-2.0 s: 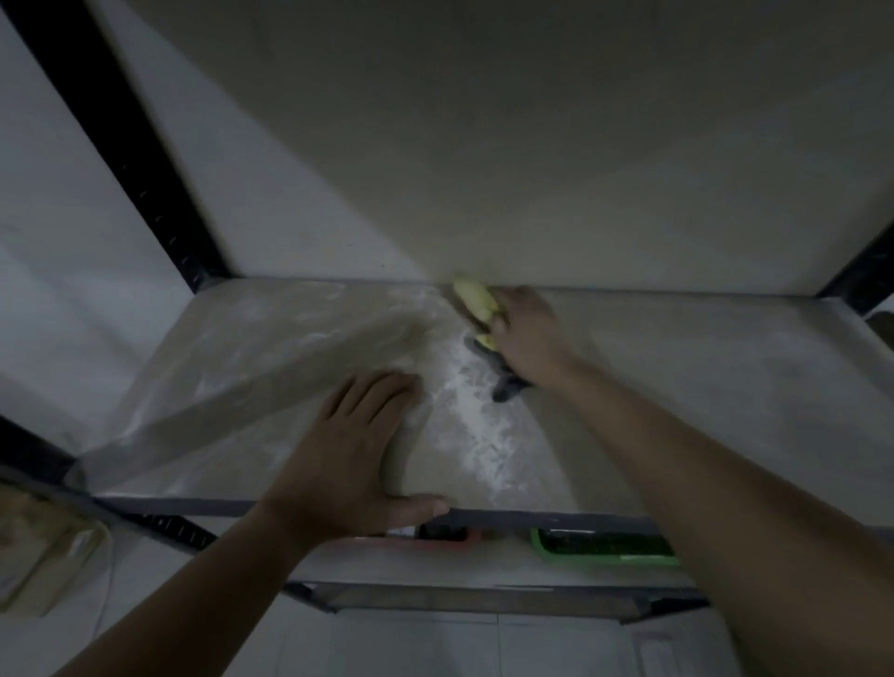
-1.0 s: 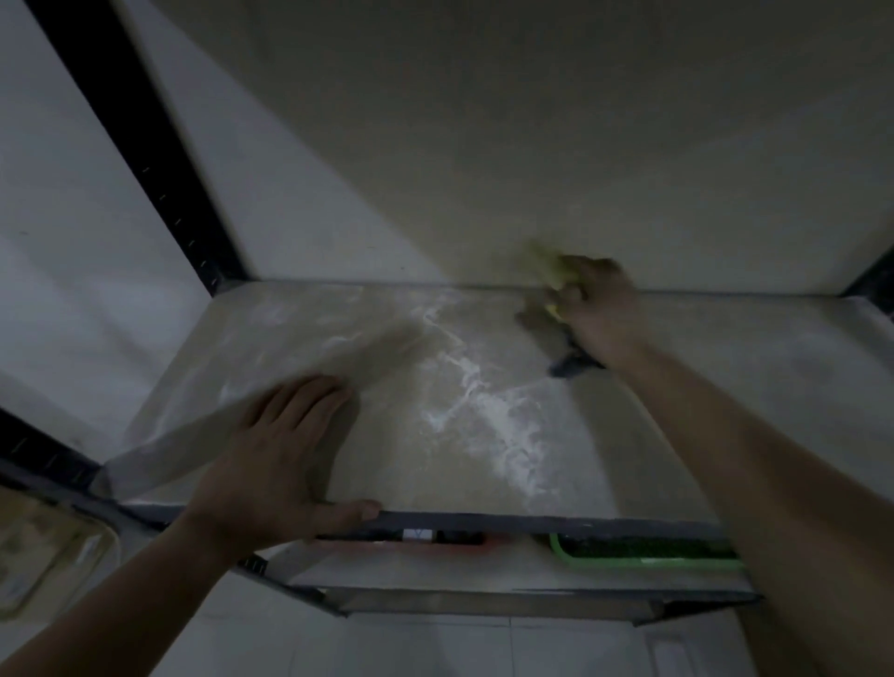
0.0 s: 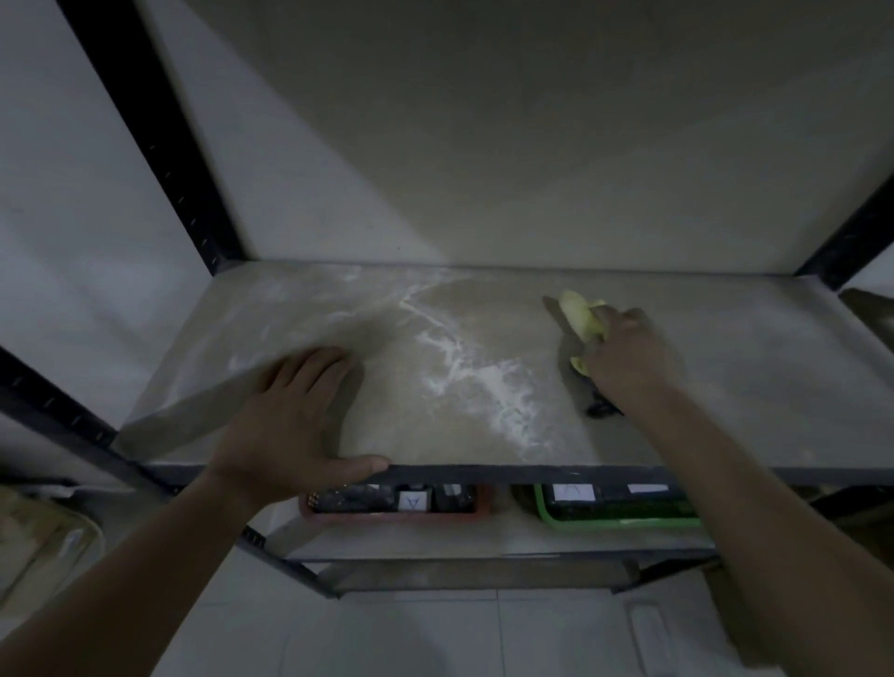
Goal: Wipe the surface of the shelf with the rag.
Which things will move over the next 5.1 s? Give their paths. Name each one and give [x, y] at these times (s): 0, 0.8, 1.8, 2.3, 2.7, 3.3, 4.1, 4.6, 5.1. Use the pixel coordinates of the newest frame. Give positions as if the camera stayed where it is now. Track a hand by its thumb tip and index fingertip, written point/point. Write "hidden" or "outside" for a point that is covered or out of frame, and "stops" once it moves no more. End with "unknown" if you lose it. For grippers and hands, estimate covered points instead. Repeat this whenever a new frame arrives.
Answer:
yellow and dark gray rag: [585, 335] [642, 370] [500, 377] [560, 338] [603, 320] [594, 310] [455, 330] [546, 317] [672, 324]
right hand: [590, 337]/[597, 310] [654, 372]/[662, 352] [503, 390]/[513, 364] [569, 319]/[563, 285] [607, 316]/[608, 300] [613, 288]/[610, 273] [462, 318]/[451, 294] [549, 319]/[552, 301] [668, 316]/[671, 295]

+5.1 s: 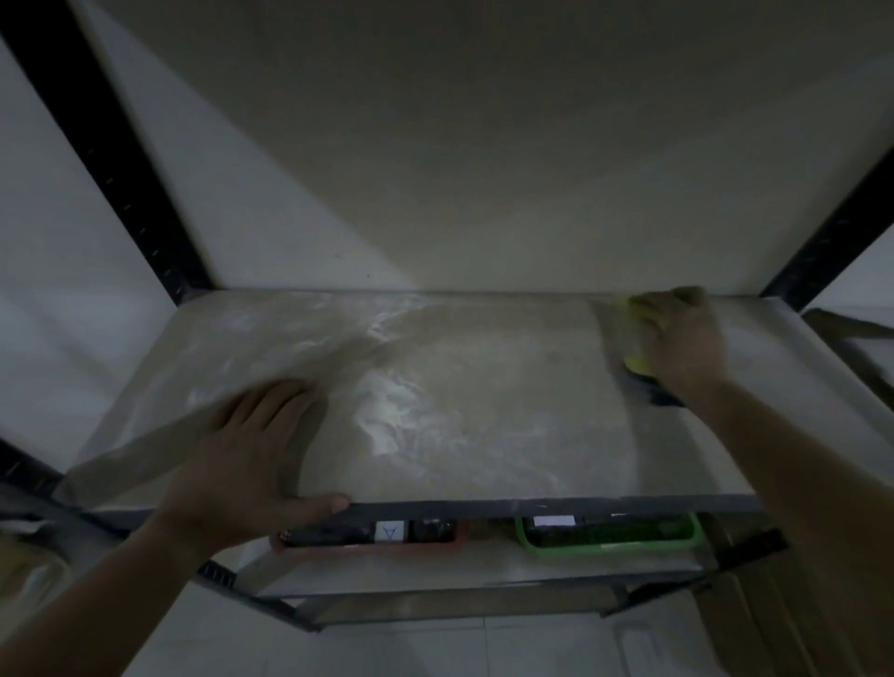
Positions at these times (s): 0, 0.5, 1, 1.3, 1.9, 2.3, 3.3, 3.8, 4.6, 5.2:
yellow and dark gray rag: [640, 349] [422, 368] [594, 349] [456, 389] [506, 411] [538, 390] [689, 354] [595, 341] [439, 319] [375, 319]
right hand: [635, 341]/[638, 319] [431, 369]/[416, 349] [599, 349]/[602, 336] [467, 365]/[458, 345] [511, 432]/[516, 410] [550, 354]/[552, 333] [702, 354]/[712, 331] unknown

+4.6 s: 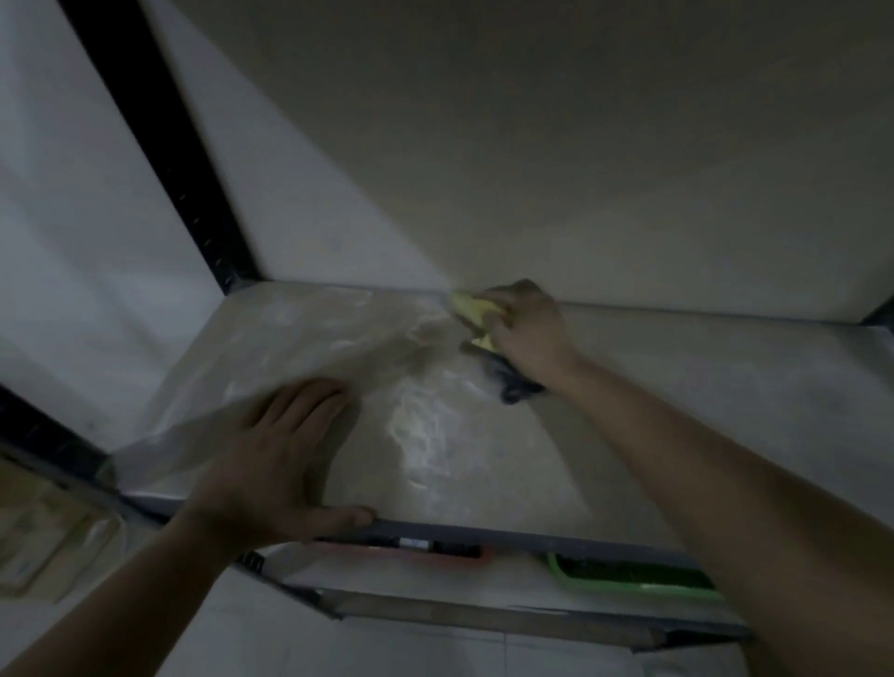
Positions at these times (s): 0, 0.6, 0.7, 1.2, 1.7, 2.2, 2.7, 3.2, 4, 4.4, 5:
yellow and dark gray rag: [483, 329] [417, 324] [392, 330] [506, 313] [616, 332] [410, 361] [545, 320] [509, 314] [440, 307] [405, 295] [463, 332]
right hand: [492, 318]/[480, 297] [420, 310]/[424, 311] [396, 316]/[394, 324] [514, 316]/[520, 309] [615, 316]/[629, 312] [415, 361]/[421, 334] [548, 327]/[556, 305] [509, 316]/[506, 293] [453, 306]/[452, 296] [411, 286]/[413, 274] [462, 304]/[442, 289]

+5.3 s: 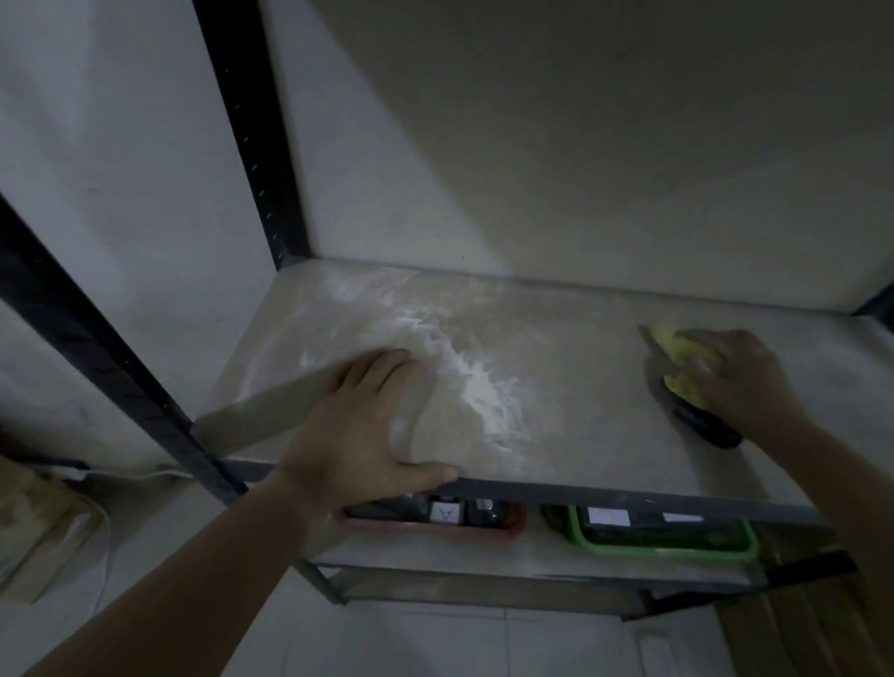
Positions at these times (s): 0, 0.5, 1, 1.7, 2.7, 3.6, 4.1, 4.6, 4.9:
yellow and dark gray rag: [684, 374] [438, 363] [621, 337] [666, 328] [685, 320] [485, 289] [448, 284] [581, 311] [512, 332]
left hand: [455, 474]/[416, 363] [391, 465]/[358, 362] [387, 467]/[364, 362] stops
right hand: [685, 358]/[687, 345] [437, 402]/[447, 366] [632, 331]/[643, 316] [673, 313]/[678, 301] [691, 325]/[701, 318] [493, 279]/[476, 258] [457, 286]/[454, 275] [569, 294]/[572, 284] [523, 334]/[524, 320]

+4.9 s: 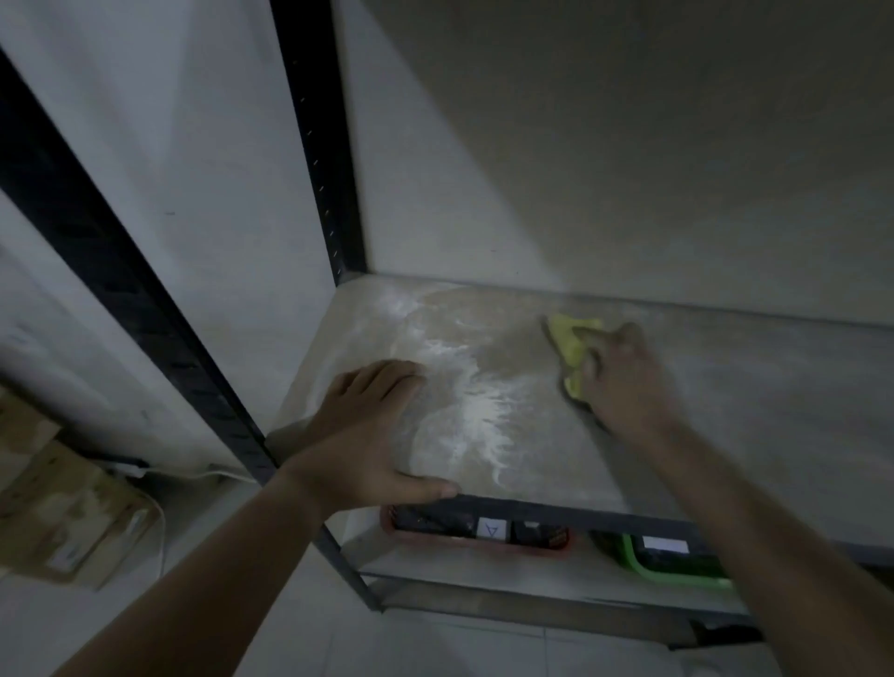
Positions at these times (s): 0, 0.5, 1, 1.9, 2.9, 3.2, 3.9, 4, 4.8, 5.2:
yellow and dark gray rag: [573, 352] [666, 332] [446, 367] [491, 356] [682, 390] [645, 421] [665, 358] [742, 351] [770, 349] [639, 348]
right hand: [585, 354]/[584, 338] [656, 324]/[659, 299] [460, 356]/[445, 339] [507, 338]/[485, 323] [689, 360]/[693, 340] [659, 405]/[659, 389] [700, 352]/[697, 330] [754, 345]/[755, 329] [775, 342]/[769, 332] [639, 354]/[654, 348]

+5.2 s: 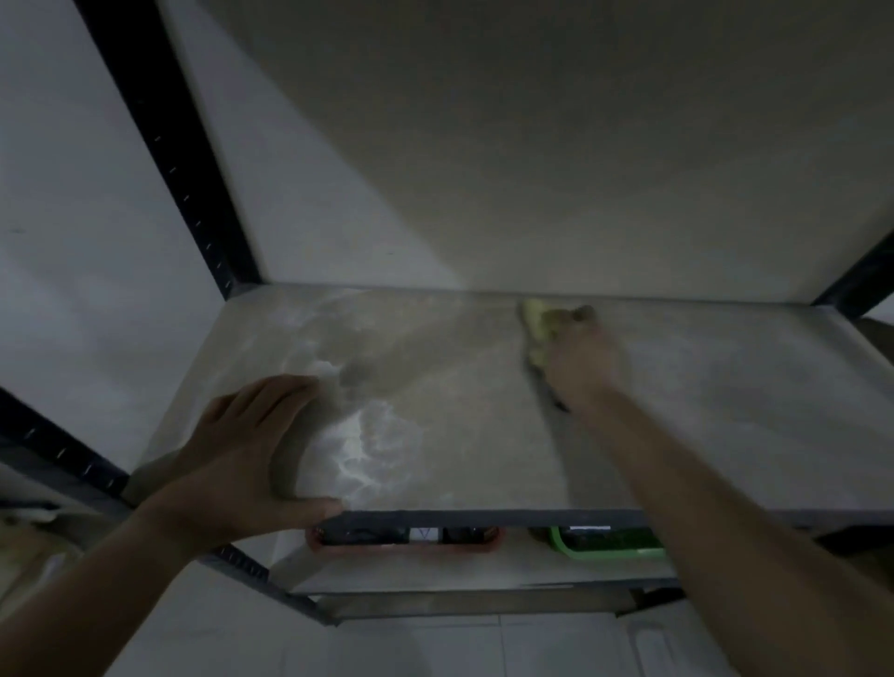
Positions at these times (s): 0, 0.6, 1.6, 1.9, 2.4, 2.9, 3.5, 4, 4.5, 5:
yellow and dark gray rag: [538, 341] [715, 355] [703, 416] [477, 410] [637, 395] [361, 414] [303, 408] [434, 373] [374, 334] [289, 325]
left hand: [339, 505]/[316, 392] [338, 510]/[312, 390] [339, 510]/[314, 391] [334, 510]/[313, 391] [331, 512]/[313, 394] [180, 558]/[134, 583] [20, 362]/outside [12, 349]/outside [18, 353]/outside outside
right hand: [537, 347]/[553, 340] [720, 339]/[732, 337] [714, 417]/[713, 394] [487, 423]/[483, 389] [639, 381]/[645, 357] [375, 404]/[361, 372] [313, 426]/[314, 395] [432, 381]/[441, 350] [382, 338]/[372, 311] [294, 334]/[301, 321]

